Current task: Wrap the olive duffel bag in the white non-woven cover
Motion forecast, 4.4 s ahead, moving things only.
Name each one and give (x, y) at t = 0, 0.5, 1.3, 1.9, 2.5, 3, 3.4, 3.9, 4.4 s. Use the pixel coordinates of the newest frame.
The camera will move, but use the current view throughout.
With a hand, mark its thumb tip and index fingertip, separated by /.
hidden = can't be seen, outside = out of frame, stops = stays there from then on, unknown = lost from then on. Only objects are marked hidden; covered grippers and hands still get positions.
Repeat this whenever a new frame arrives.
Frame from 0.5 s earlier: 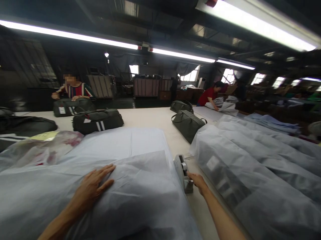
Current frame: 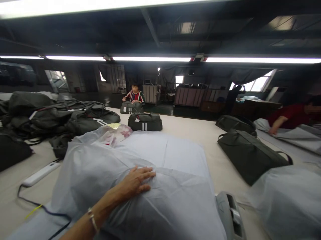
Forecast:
white non-woven cover: (130, 190) (131, 189) (126, 183) (126, 180) (120, 188) (107, 183) (101, 185) (108, 187) (112, 172)
piece of clear tape: hidden hidden (152, 170) (143, 169) hidden hidden hidden hidden hidden
left hand: (147, 189)/(155, 175) (147, 187)/(146, 175) (148, 191)/(149, 179) (148, 191)/(148, 179) (141, 180)/(144, 178) (101, 162)/(106, 154) (97, 162)/(97, 158) (106, 157)/(113, 149) (109, 162)/(112, 159)

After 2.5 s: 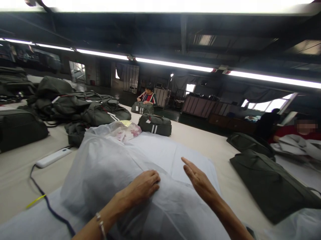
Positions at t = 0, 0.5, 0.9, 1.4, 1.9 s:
white non-woven cover: (138, 190) (122, 180) (117, 181) (122, 185) (129, 170)
left hand: (160, 187)/(162, 186) (119, 158)/(124, 150) (115, 156)/(115, 152) (125, 153)/(131, 146) (126, 159)/(129, 157)
right hand: (182, 169)/(180, 161) (152, 191)/(155, 177) (153, 193)/(155, 178) (153, 194)/(154, 177) (149, 191)/(155, 176)

